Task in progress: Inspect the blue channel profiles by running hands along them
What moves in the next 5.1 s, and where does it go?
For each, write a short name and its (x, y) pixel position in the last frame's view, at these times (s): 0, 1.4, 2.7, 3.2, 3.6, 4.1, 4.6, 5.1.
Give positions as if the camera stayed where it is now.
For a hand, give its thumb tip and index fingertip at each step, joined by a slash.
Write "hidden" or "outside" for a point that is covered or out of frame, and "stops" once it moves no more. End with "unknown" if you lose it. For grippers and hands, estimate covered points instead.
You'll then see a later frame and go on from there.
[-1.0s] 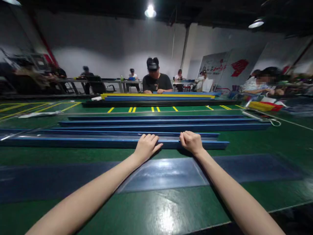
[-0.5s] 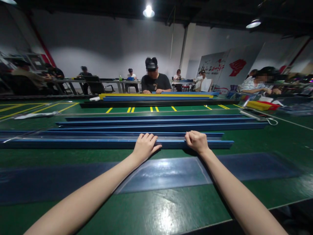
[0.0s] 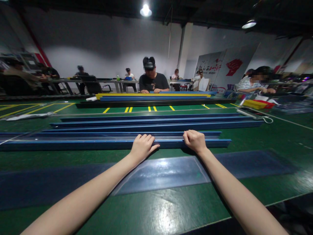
right hand: (185, 132)/(187, 139) (182, 134)/(185, 140) (179, 136)/(183, 142) (179, 136)/(183, 142) (179, 136)/(183, 142) (180, 136)/(183, 142) (178, 137)/(183, 142) (174, 142)/(181, 143)

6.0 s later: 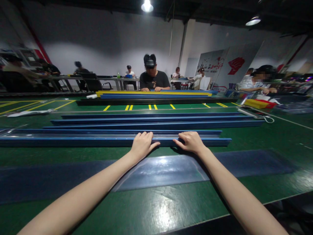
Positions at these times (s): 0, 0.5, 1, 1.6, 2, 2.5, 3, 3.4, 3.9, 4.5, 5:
right hand: (175, 140)/(182, 142) (177, 138)/(184, 140) (179, 134)/(184, 139) stops

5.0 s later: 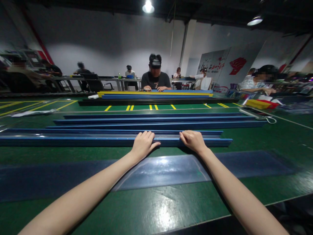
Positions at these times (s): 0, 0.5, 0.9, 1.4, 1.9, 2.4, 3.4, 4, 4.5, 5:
long blue channel profile: (106, 139) (106, 139) (106, 139) (106, 139) (106, 139) (110, 139) (113, 139) stops
right hand: (181, 134)/(184, 139) (180, 134)/(184, 140) (178, 134)/(183, 139) (167, 142)/(169, 142) (168, 142)/(170, 142) (175, 141)/(176, 142) (179, 142)/(178, 141) (178, 142)/(178, 141) (173, 143)/(175, 141) (173, 142)/(174, 140)

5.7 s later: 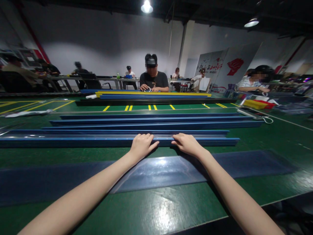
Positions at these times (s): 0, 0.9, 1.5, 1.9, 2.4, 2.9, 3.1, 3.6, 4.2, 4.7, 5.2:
long blue channel profile: (112, 140) (117, 139) (119, 139) (119, 139) (119, 139) (119, 140) (119, 139) (119, 139) (119, 139) (122, 139) (127, 140)
left hand: (158, 142)/(151, 142) (158, 142)/(153, 139) (159, 143)/(151, 142) (159, 143)/(150, 142) (159, 143)/(150, 142) (159, 143)/(150, 139) (159, 143)/(150, 139) (159, 143)/(149, 140) (159, 143)/(151, 140) (157, 142)/(157, 139) (158, 141)/(154, 140)
right hand: (173, 142)/(175, 143) (181, 141)/(183, 144) (180, 142)/(180, 141) (179, 143)/(180, 140) (178, 143)/(179, 140) (171, 143)/(174, 141) (171, 143)/(174, 142) (171, 142)/(173, 142) (172, 142)/(174, 143) (175, 141)/(178, 143) (183, 141)/(186, 143)

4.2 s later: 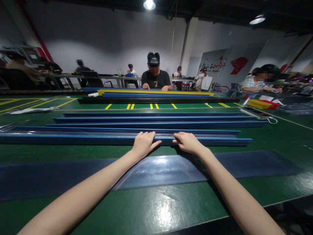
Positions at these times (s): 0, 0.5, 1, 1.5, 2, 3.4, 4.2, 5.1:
long blue channel profile: (122, 137) (124, 137) (129, 138) stops
right hand: (174, 141)/(176, 142) (177, 140)/(180, 142) (185, 140)/(188, 142) (185, 140)/(188, 142) (184, 140)/(187, 142) (173, 142)/(174, 140) (174, 141)/(174, 138) (174, 141)/(176, 140)

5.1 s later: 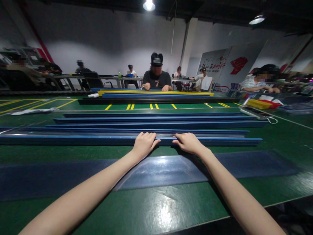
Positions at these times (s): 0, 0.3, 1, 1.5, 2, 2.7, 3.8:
long blue channel profile: (129, 138) (129, 138) (138, 138) (138, 138) (138, 138) (144, 139) (145, 138)
right hand: (174, 141)/(176, 141) (174, 141)/(178, 141) (186, 140)/(185, 138) (180, 140)/(185, 141) (173, 141)/(177, 141) (181, 140)/(186, 142) (178, 142)/(175, 141)

